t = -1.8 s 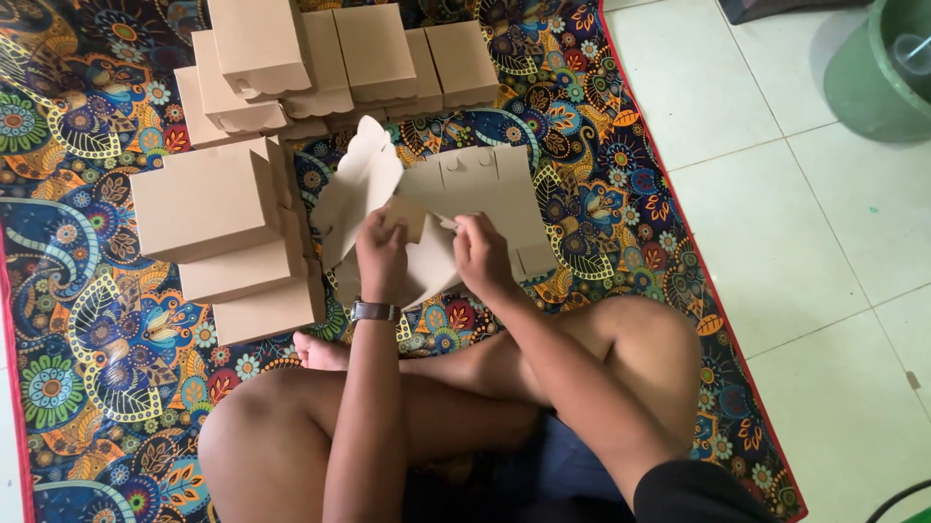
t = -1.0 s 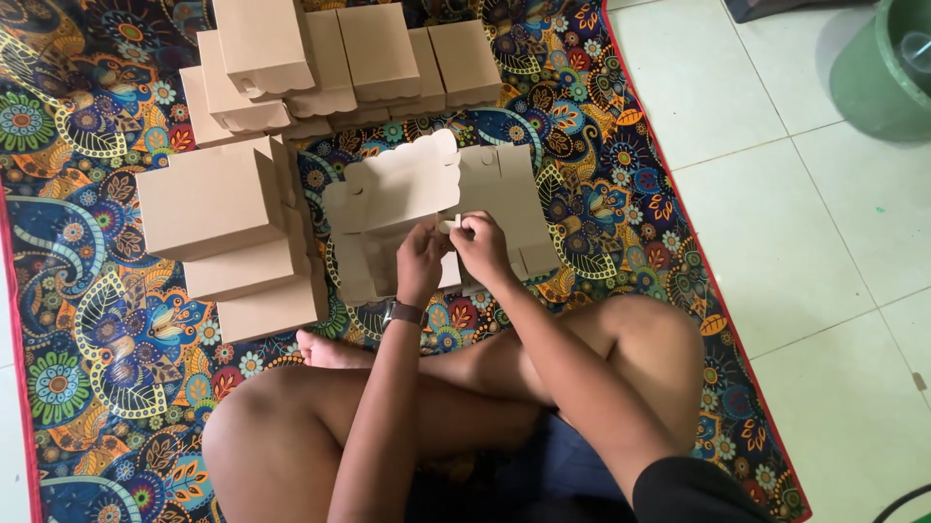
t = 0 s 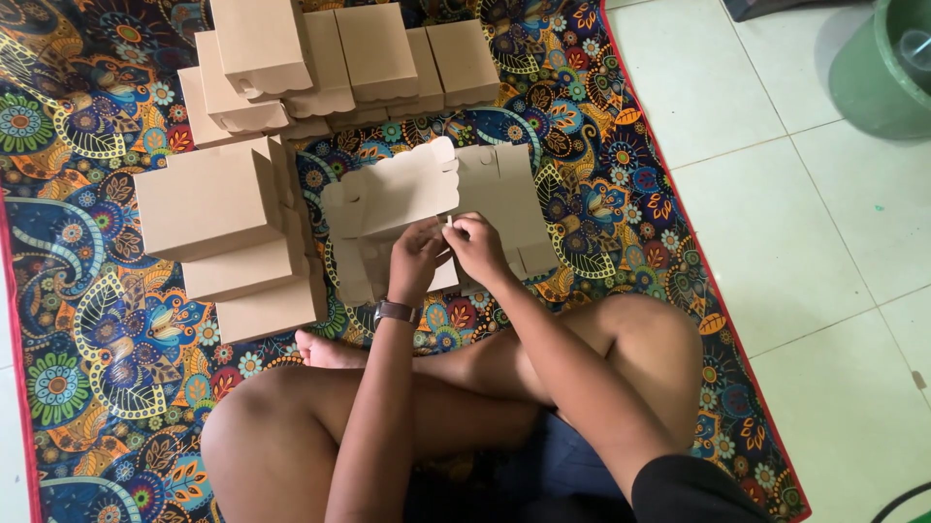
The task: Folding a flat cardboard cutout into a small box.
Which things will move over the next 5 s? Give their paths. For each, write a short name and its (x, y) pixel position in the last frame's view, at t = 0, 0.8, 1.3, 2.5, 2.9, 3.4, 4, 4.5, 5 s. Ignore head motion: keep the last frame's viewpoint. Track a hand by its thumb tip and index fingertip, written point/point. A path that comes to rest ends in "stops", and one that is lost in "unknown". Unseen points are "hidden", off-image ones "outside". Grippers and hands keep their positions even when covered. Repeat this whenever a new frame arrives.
small brown cardboard box: (403, 222) (431, 211) (431, 237) (447, 230) (447, 230) (445, 230) (459, 233) (469, 246) (417, 251)
left hand: (435, 240)/(436, 221) (405, 225)/(401, 219) (356, 217)/(345, 205) (423, 221)/(420, 221) (419, 220)/(418, 221) (425, 222)/(421, 224) (441, 230)/(419, 216) (443, 233)/(426, 221) (358, 225)/(346, 207)
right hand: (449, 230)/(452, 236) (458, 225)/(466, 214) (460, 220)/(491, 203) (435, 225)/(435, 224) (434, 225)/(436, 228) (432, 227)/(435, 233) (433, 228)/(435, 227) (432, 229)/(442, 237) (463, 211)/(478, 194)

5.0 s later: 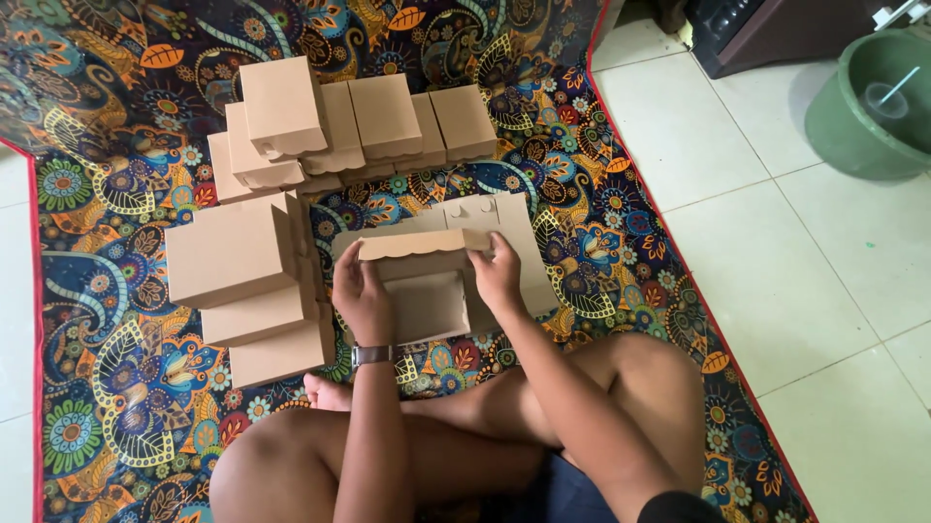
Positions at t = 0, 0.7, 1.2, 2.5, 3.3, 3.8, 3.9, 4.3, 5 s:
small brown cardboard box: (422, 283) (424, 278) (424, 272) (446, 279) (445, 285) (444, 282) (443, 273) (441, 272) (541, 156)
left hand: (368, 260)/(357, 244) (423, 264)/(415, 257) (435, 264)/(431, 251) (401, 268)/(371, 240) (397, 297)/(406, 279) (399, 300)/(402, 290) (395, 283)/(400, 283) (419, 285)/(389, 275) (497, 325)/(486, 286)
right hand: (464, 246)/(478, 231) (448, 251)/(450, 254) (442, 250)/(444, 254) (481, 261)/(479, 233) (511, 275)/(472, 269) (469, 303)/(458, 265) (475, 298)/(456, 264) (477, 295)/(454, 261) (554, 166)/(574, 167)

